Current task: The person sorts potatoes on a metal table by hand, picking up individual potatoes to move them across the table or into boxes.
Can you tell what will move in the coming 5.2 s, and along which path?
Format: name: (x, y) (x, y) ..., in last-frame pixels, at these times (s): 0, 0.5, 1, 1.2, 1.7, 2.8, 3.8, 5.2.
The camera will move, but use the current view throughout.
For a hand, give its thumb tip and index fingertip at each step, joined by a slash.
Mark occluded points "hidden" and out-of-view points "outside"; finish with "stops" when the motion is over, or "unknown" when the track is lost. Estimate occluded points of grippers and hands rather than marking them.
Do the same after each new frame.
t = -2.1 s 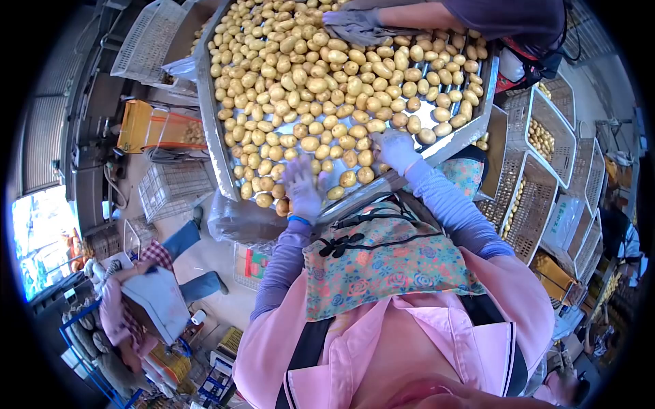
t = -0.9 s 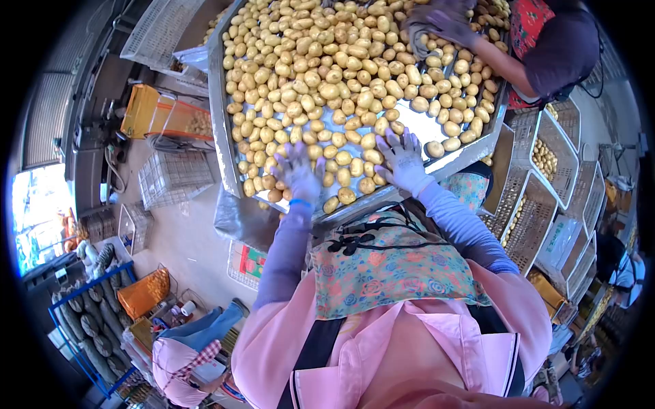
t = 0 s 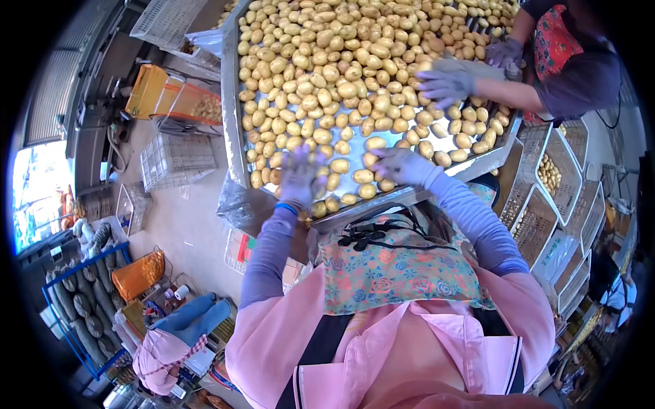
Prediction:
left hand: (335, 183)/(330, 156) (373, 171)/(369, 143) (375, 119)/(377, 100) (381, 106)/(380, 95) (358, 201)/(368, 179) (363, 116)/(335, 96) (331, 97)/(303, 84) (377, 123)/(367, 107)
right hand: (379, 181)/(370, 172) (384, 142)/(379, 114) (364, 190)/(357, 164) (399, 175)/(396, 161) (470, 236)/(463, 230) (431, 100)/(438, 81) (424, 81)/(424, 66) (432, 157)/(443, 134)

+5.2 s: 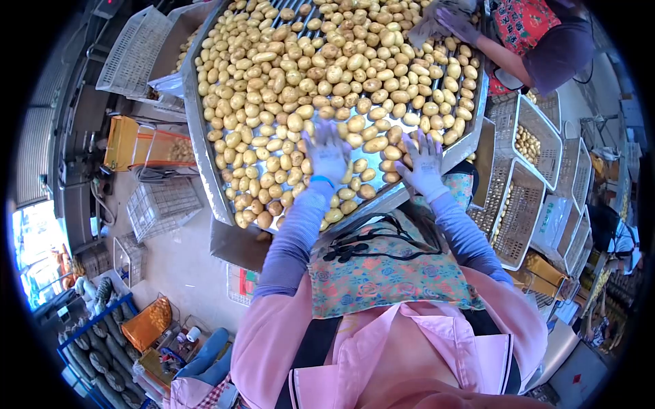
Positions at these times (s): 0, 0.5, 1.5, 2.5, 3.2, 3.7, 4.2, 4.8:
small bunch of yellow potatoes: hidden (347, 103) (451, 152) (536, 200) hidden hidden hidden hidden
brownish potato: hidden hidden hidden hidden hidden (360, 84) (508, 120) hidden
left hand: (339, 139)/(327, 125) (307, 206)/(302, 190) (387, 149)/(384, 130) (318, 203)/(314, 180) (307, 176)/(288, 161) (347, 150)/(325, 128) (285, 178)/(261, 164) (300, 196)/(279, 179)
right hand: (399, 160)/(405, 135) (346, 107)/(340, 97) (465, 148)/(444, 142) (526, 191)/(532, 191) (337, 178)/(333, 158) (365, 100)/(362, 86) (499, 122)/(507, 114) (339, 194)/(331, 174)

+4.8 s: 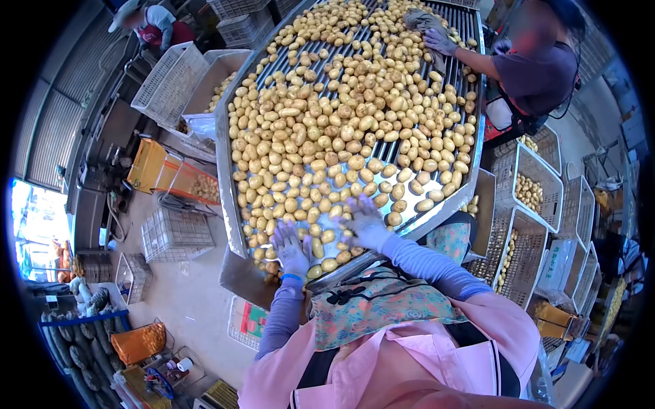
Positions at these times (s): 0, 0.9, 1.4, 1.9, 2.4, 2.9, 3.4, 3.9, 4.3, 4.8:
yellow potato: hidden hidden (357, 175) (357, 179) (480, 210) hidden hidden hidden hidden hidden
brownish potato: hidden hidden hidden hidden (356, 141) (459, 225) hidden hidden hidden hidden
left hand: (313, 239)/(296, 221) (332, 246)/(323, 222) (320, 240)/(311, 218) (372, 237)/(374, 216) (362, 152)/(363, 140) (375, 245)/(383, 228) (355, 228)/(348, 210) (352, 179)/(335, 161) (340, 241)/(338, 219) (353, 205)/(346, 185)
right hand: (347, 239)/(342, 220) (378, 205)/(375, 184) (366, 228)/(355, 218) (360, 182)/(355, 172) (482, 204)/(494, 195) (463, 210)/(458, 205) (386, 177)/(389, 157) (416, 152)/(422, 135) (380, 204)/(379, 183) (381, 153)/(378, 143)

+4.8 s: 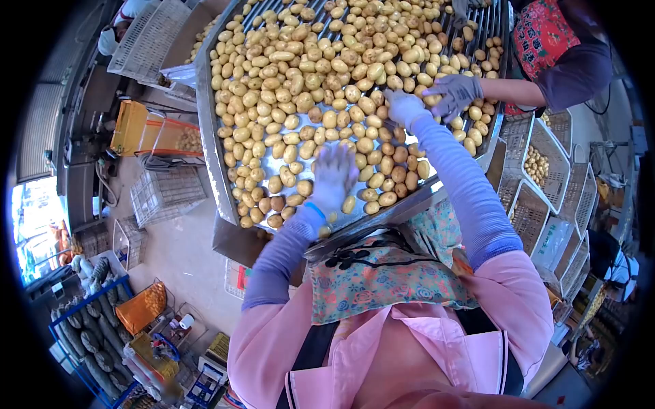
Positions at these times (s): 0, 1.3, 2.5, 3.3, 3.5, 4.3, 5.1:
yellow potato: (392, 99) (459, 233) hidden hidden hidden hidden hidden
left hand: (356, 168)/(349, 144) (387, 215)/(394, 195) (373, 169)/(355, 143) (314, 165)/(300, 146) (355, 148)/(333, 128) (307, 187)/(295, 165) (332, 128)/(332, 111)
right hand: (391, 108)/(388, 95) (450, 227)/(451, 216) (479, 180)/(489, 168) (435, 134)/(446, 115) (413, 127)/(425, 105) (397, 140)/(392, 133) (418, 136)/(413, 123)

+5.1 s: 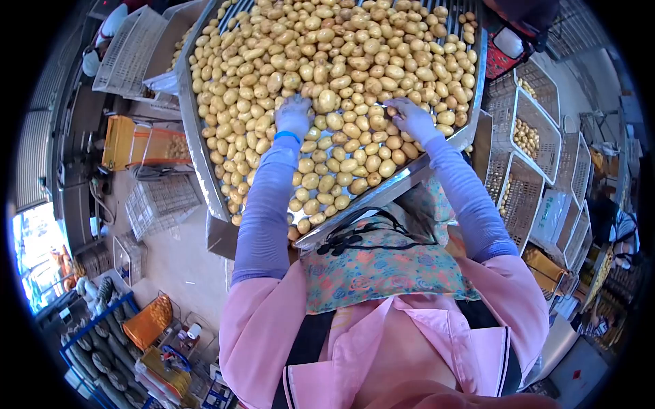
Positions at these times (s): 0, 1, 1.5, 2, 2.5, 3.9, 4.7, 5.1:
pair of brownish potatoes: (391, 110) (555, 137) hidden hidden hidden hidden hidden hidden
yellow potato: hidden hidden (335, 143) (335, 143) (333, 150) (549, 143) hidden hidden
left hand: (311, 115)/(309, 99) (404, 186)/(407, 153) (318, 185)/(304, 164) (296, 187)/(281, 168) (330, 182)/(311, 160) (288, 191)/(277, 171) (310, 179)/(293, 162) (333, 155)/(316, 134)
right hand: (396, 113)/(390, 100) (558, 152)/(547, 130) (372, 175)/(363, 161) (325, 217)/(314, 212) (333, 153)/(327, 143) (510, 153)/(515, 142) (336, 212)/(323, 203) (353, 149)/(346, 128)

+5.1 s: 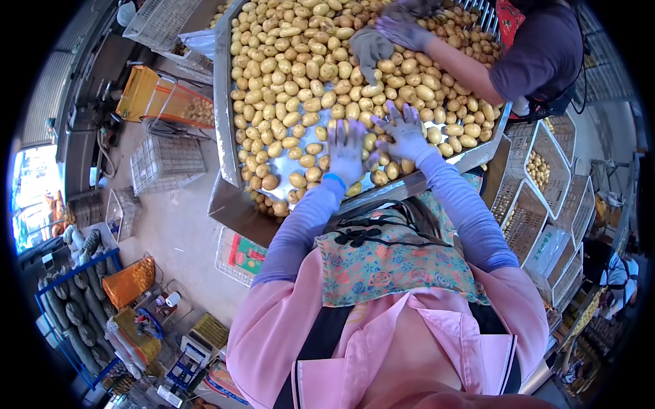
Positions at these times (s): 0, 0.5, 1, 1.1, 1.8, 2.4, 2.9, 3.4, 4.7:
yellow potato: hidden hidden (340, 110) (343, 128) (419, 162) (386, 174) (489, 176) hidden hidden
small yellow potato: hidden hidden hidden hidden hidden (281, 130) (501, 169) hidden hidden
left hand: (361, 141)/(349, 117) (293, 158)/(273, 141) (320, 165)/(310, 144) (334, 162)/(318, 142) (357, 173)/(351, 148) (292, 128)/(275, 117) (350, 184)/(354, 158) (325, 189)/(316, 163) (336, 160)/(323, 134)
right hand: (383, 139)/(380, 117) (327, 202)/(314, 192) (335, 114)/(334, 108) (343, 122)/(341, 116) (429, 184)/(428, 165) (382, 183)/(377, 175) (485, 162)/(488, 155) (383, 161)/(381, 147) (367, 144)/(362, 130)

